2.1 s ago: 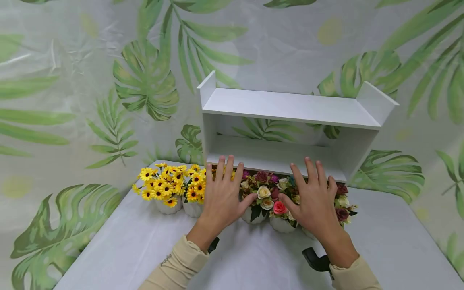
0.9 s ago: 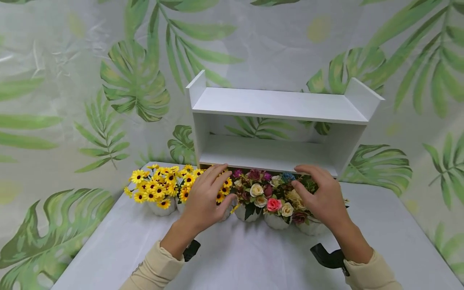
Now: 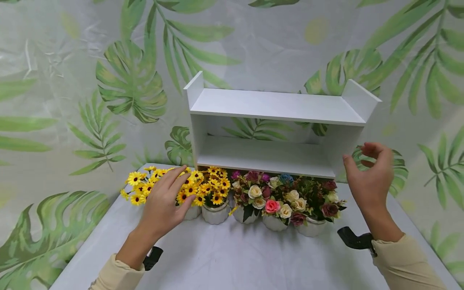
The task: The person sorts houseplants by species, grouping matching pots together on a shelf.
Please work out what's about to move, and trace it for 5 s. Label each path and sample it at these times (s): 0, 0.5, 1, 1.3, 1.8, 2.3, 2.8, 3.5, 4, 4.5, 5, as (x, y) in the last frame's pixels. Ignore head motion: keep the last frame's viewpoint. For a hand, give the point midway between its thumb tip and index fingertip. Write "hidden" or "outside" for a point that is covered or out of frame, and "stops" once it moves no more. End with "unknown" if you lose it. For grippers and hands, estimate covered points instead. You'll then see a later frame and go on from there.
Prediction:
large sunflower plant in white pot: (147, 191) (147, 191) (147, 191) (147, 191) (147, 191) (147, 191) (158, 192) hidden hidden (144, 156) (177, 132)
left hand: (196, 185) (179, 189) (163, 191) (145, 194) (141, 206) (160, 199) (164, 198) unknown
right hand: (355, 149) (355, 131) (357, 128) (355, 129) (354, 131) (353, 133) (351, 135) stops

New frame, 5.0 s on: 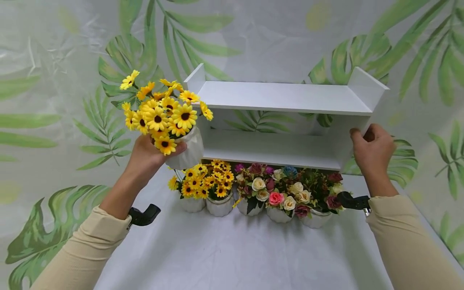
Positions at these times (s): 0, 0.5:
large sunflower plant in white pot: (171, 127) (209, 92)
left hand: (184, 135) (216, 107)

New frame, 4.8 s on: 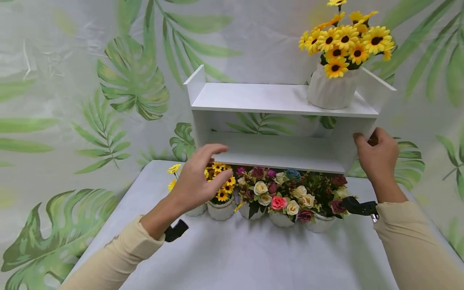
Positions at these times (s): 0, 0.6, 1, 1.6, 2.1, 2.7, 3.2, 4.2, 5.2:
sunflower plant in ribbed white pot: (188, 193) (188, 193) (188, 193) (192, 191) (192, 192) (189, 192) (167, 178) (154, 162) (185, 61)
left hand: (233, 159) (185, 204) (185, 206) (197, 191) (199, 190) (197, 189) (173, 177) (165, 164) (190, 74)

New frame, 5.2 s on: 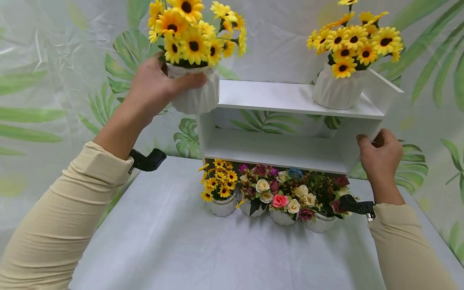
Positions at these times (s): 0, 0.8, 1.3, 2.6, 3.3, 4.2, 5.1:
sunflower plant in ribbed white pot: (195, 56) (241, 45) (260, 53) (271, 56) stops
left hand: (198, 70) (242, 58) (260, 63) (268, 65) (269, 69) (241, 73) (197, 174)
right hand: (366, 132) (366, 132) (366, 132) (366, 132) (364, 134) (365, 130) (371, 119)

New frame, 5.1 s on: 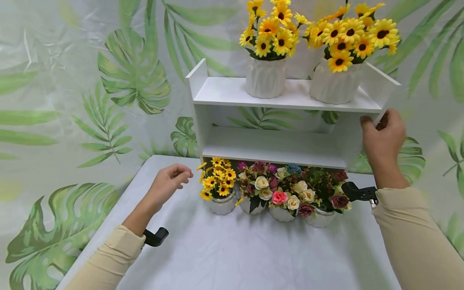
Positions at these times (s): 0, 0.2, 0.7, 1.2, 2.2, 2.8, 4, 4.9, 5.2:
sunflower plant in twine-rimmed white pot: (220, 187) (220, 187) (220, 187) (223, 188) (223, 187) (219, 185) (183, 173) (179, 75) (197, 22)
left hand: (195, 173) (201, 182) (209, 195) (216, 195) (229, 194) (223, 190) (188, 182) (196, 94) (206, 43)
right hand: (368, 114) (365, 119) (365, 121) stops

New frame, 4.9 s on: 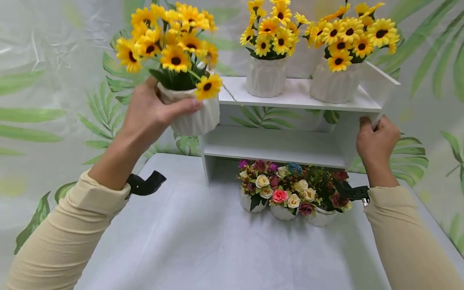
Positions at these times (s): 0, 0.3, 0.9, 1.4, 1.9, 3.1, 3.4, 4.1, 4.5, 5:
sunflower plant in twine-rimmed white pot: (179, 74) (197, 23) (218, 31) (222, 44) (225, 52) (237, 52) (233, 52) stops
left hand: (197, 93) (206, 43) (229, 46) (234, 61) (234, 67) (243, 64) (241, 63) (222, 81) (225, 147) (245, 200)

